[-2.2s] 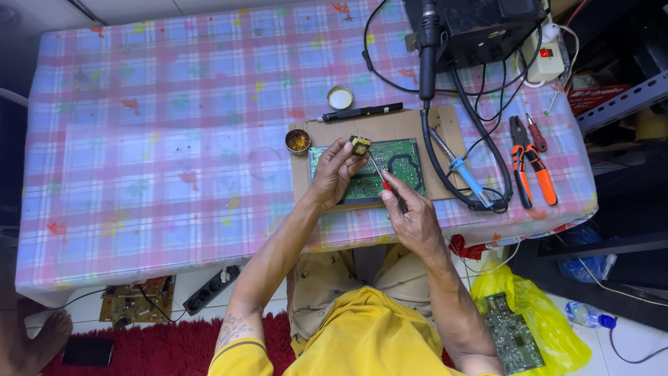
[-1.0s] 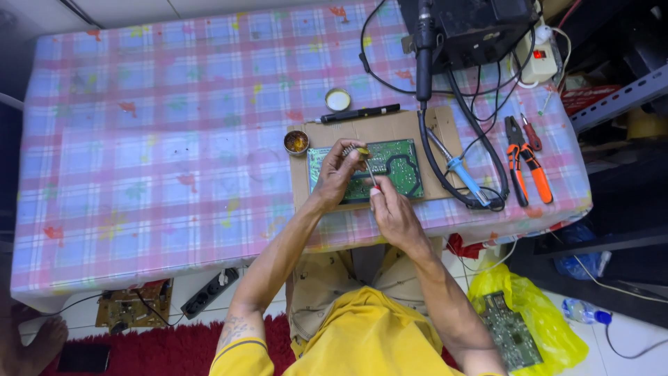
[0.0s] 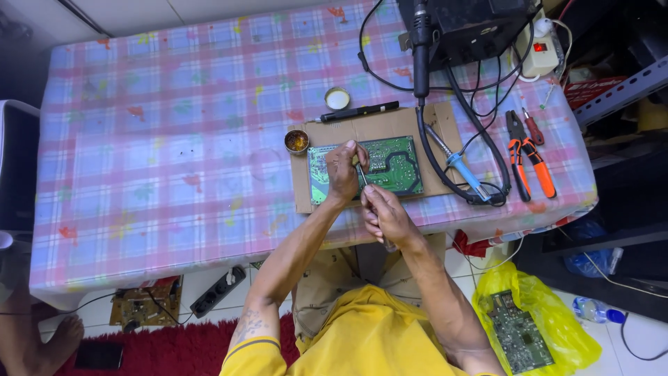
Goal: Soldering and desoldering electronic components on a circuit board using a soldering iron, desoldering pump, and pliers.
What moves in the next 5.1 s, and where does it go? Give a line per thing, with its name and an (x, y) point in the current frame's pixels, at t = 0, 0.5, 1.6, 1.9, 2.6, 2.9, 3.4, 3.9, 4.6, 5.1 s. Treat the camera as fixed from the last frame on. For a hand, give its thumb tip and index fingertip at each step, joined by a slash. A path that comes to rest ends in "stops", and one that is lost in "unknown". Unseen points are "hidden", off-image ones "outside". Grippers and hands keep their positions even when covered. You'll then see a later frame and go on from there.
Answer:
small yellow transformer: (356, 159) (357, 163) (363, 163) (361, 157) (363, 150) (362, 150) (362, 157) (365, 156) (369, 165) (366, 170)
long screwdriver with red and gray handle: (367, 188) (368, 193) (372, 194) (373, 189) (389, 151) (383, 157) (384, 157) (392, 157) (393, 164) (397, 165)
left hand: (352, 143)/(364, 167) (347, 152)/(363, 156) (362, 153)/(370, 168) (357, 141)/(370, 157) (361, 135)/(364, 144) (359, 135)/(362, 144) (369, 139)/(371, 147) (369, 127)/(377, 146) (373, 170)/(378, 148) (374, 180)/(385, 161)
right hand: (369, 188)/(360, 203) (368, 195)/(357, 206) (375, 189)/(374, 212) (377, 185)/(378, 206) (354, 158)/(366, 145) (366, 154)/(367, 149) (373, 158)/(374, 157) (379, 161)/(384, 167) (383, 169)/(378, 165) (386, 175)/(384, 177)

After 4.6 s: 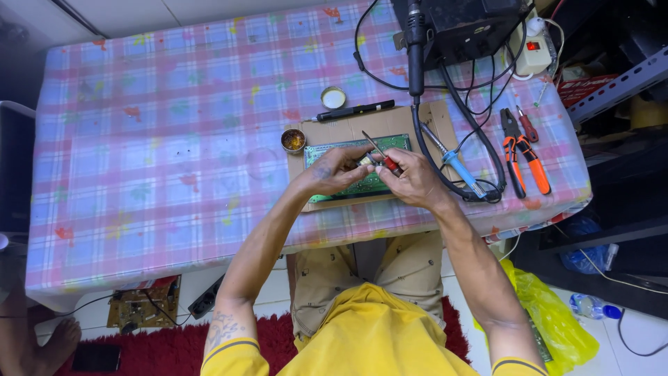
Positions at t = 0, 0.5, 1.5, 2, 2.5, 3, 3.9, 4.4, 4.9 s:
small yellow transformer: (365, 163) (362, 168) (358, 164) (348, 135) (343, 129) (343, 136) (351, 137) (350, 141) (354, 149)
long screwdriver with red and gray handle: (388, 162) (392, 163) (399, 144) (385, 190) (409, 174) (391, 166) (377, 169) (372, 178) (368, 188)
strip of yellow tape: hidden hidden (370, 152) (361, 159) (367, 172) hidden hidden hidden hidden
left hand: (369, 168)/(374, 147) (370, 177)/(381, 159) (365, 180)/(365, 162) (351, 147)/(347, 130) (347, 130)/(352, 114) (336, 129)/(340, 132) (339, 125)/(346, 133) (333, 131)/(351, 134) (340, 134)/(357, 148)
right hand: (379, 167)/(374, 163) (382, 173)/(380, 175) (387, 134)/(386, 128) (368, 181)/(368, 176) (392, 174)/(395, 166) (389, 186)/(387, 149) (378, 183)/(372, 157) (375, 192)/(370, 171) (367, 197)/(360, 178)

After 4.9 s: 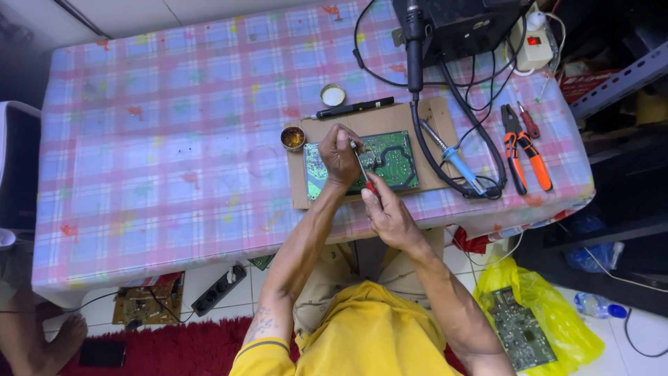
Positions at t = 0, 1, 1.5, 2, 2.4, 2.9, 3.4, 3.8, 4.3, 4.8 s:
small yellow transformer: (354, 145) (357, 148) (362, 148) (332, 133) (349, 143) (359, 146) (368, 140) (324, 115) (349, 138) (352, 140)
long screwdriver with red and gray handle: (368, 184) (383, 137) (388, 140) (402, 165) (389, 155) (384, 141) (392, 139) (398, 151) (381, 159) (376, 159)
left hand: (339, 130)/(357, 144) (348, 136)/(357, 146) (359, 129)/(362, 143) (323, 120)/(329, 128) (325, 118)/(352, 133) (340, 125)/(365, 134) (364, 139)/(375, 138) (314, 114)/(331, 112) (347, 138)/(351, 137) (347, 142)/(355, 136)
right hand: (367, 193)/(360, 174) (355, 155)/(369, 143) (372, 149)/(372, 149) (384, 164)/(386, 162) (381, 165)/(384, 154) (370, 149)/(373, 144) (376, 147)/(377, 147) (384, 153)/(386, 153) (373, 175)/(382, 161) (375, 173)/(376, 154)

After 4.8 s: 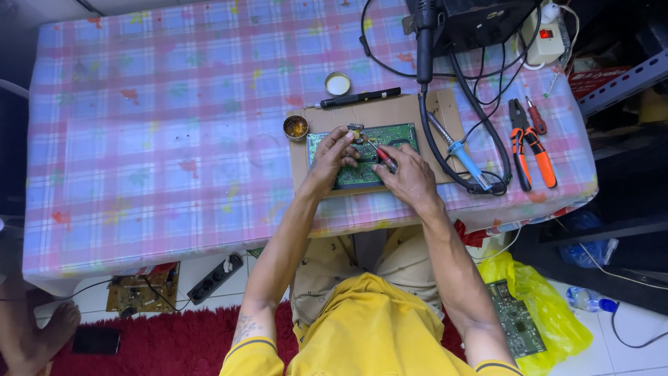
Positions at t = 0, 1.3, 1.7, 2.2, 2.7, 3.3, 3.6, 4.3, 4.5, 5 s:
small yellow transformer: (356, 134) (359, 139) (370, 140) (369, 141) (358, 133) (365, 130) (388, 136) (369, 135) (370, 141) (369, 142)
long screwdriver with red and gray handle: (382, 155) (382, 142) (393, 141) stops
strip of yellow tape: hidden hidden (391, 150) (370, 162) (367, 165) (587, 222) hidden hidden hidden hidden
left hand: (351, 135)/(359, 129) (355, 141)/(365, 130) (365, 144)/(376, 133) (365, 143)/(375, 130) (353, 136)/(363, 124) (361, 134)/(371, 123) (380, 137)/(391, 133) (365, 139)/(367, 132) (366, 144)/(371, 132) (363, 145)/(365, 127)
right hand: (378, 168)/(381, 149) (386, 169)/(380, 154) (391, 173)/(392, 167) (378, 179)/(376, 173) (372, 188)/(367, 180) (562, 231)/(568, 229) (548, 318)/(545, 323) (555, 272)/(569, 280) (475, 220)/(488, 210) (398, 167)/(399, 148)

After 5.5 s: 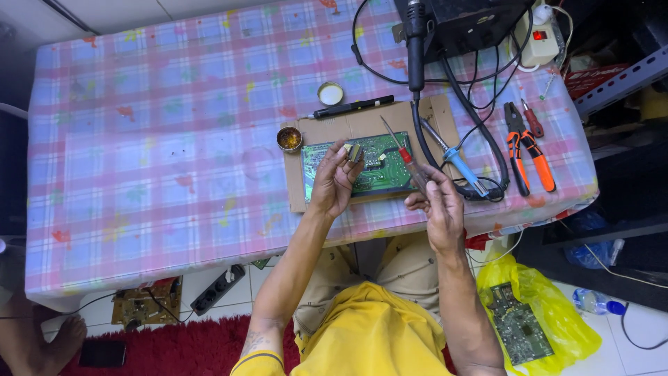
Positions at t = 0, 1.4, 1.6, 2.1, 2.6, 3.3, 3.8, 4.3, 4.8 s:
small yellow transformer: (353, 153) (368, 155) (369, 155) (356, 152) (349, 154) (344, 137) (348, 143) (344, 148) (343, 150)
long screwdriver with red and gray handle: (405, 156) (390, 146) (387, 142) (377, 155) stops
orange and black pliers: (521, 142) (521, 142) (521, 142) (521, 142) (521, 142) (546, 142) (416, 186) (388, 190) (385, 193)
left hand: (343, 152)/(345, 143) (369, 167)/(362, 148) (371, 164)/(363, 147) (361, 159)/(353, 141) (347, 156)/(345, 146) (342, 142)/(344, 140) (349, 145)/(344, 136) (354, 155)/(337, 144) (353, 158)/(342, 144)
right hand: (432, 184)/(424, 167) (375, 159)/(379, 158) (375, 158)/(380, 154) (382, 171)/(390, 151) (454, 164)/(469, 154) (559, 160)/(557, 160) (412, 217)/(417, 212) (386, 218)/(394, 215) (382, 221)/(394, 218)

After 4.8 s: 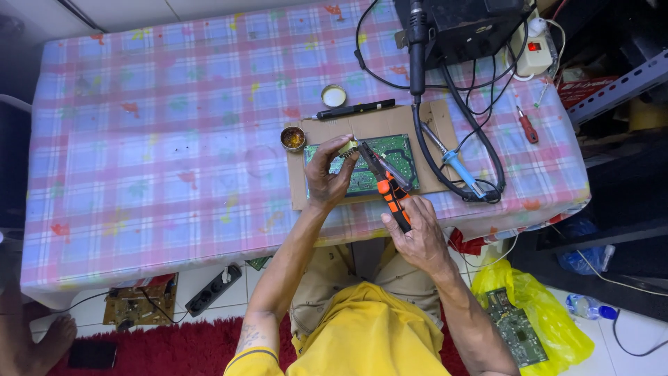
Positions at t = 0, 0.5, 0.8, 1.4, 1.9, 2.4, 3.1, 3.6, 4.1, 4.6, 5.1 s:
small yellow transformer: (348, 147) (335, 160) (346, 165) (345, 150) (344, 142) (344, 145) (339, 143) (338, 140) (344, 137) (343, 137) (349, 138)
orange and black pliers: (387, 190) (375, 202) (376, 206) (376, 202) (377, 197) (370, 195) (368, 196) (371, 194) (369, 189) stops
left hand: (357, 155)/(346, 141) (295, 165)/(345, 165) (315, 163)/(359, 176) (302, 123)/(340, 141) (325, 130)/(342, 127) (336, 129)/(343, 127) (316, 128)/(342, 143) (315, 117)/(341, 139) (325, 123)/(344, 116) (337, 124)/(343, 111) (340, 127)/(358, 122)
right hand: (384, 218)/(395, 215) (373, 228)/(383, 221) (373, 237)/(381, 231) (374, 243)/(367, 224) (375, 238)/(367, 212) (370, 236)/(366, 210) (370, 232)/(365, 210) (371, 227)/(367, 217) (375, 225)/(358, 207) (367, 225)/(365, 209) (367, 222)/(364, 210)

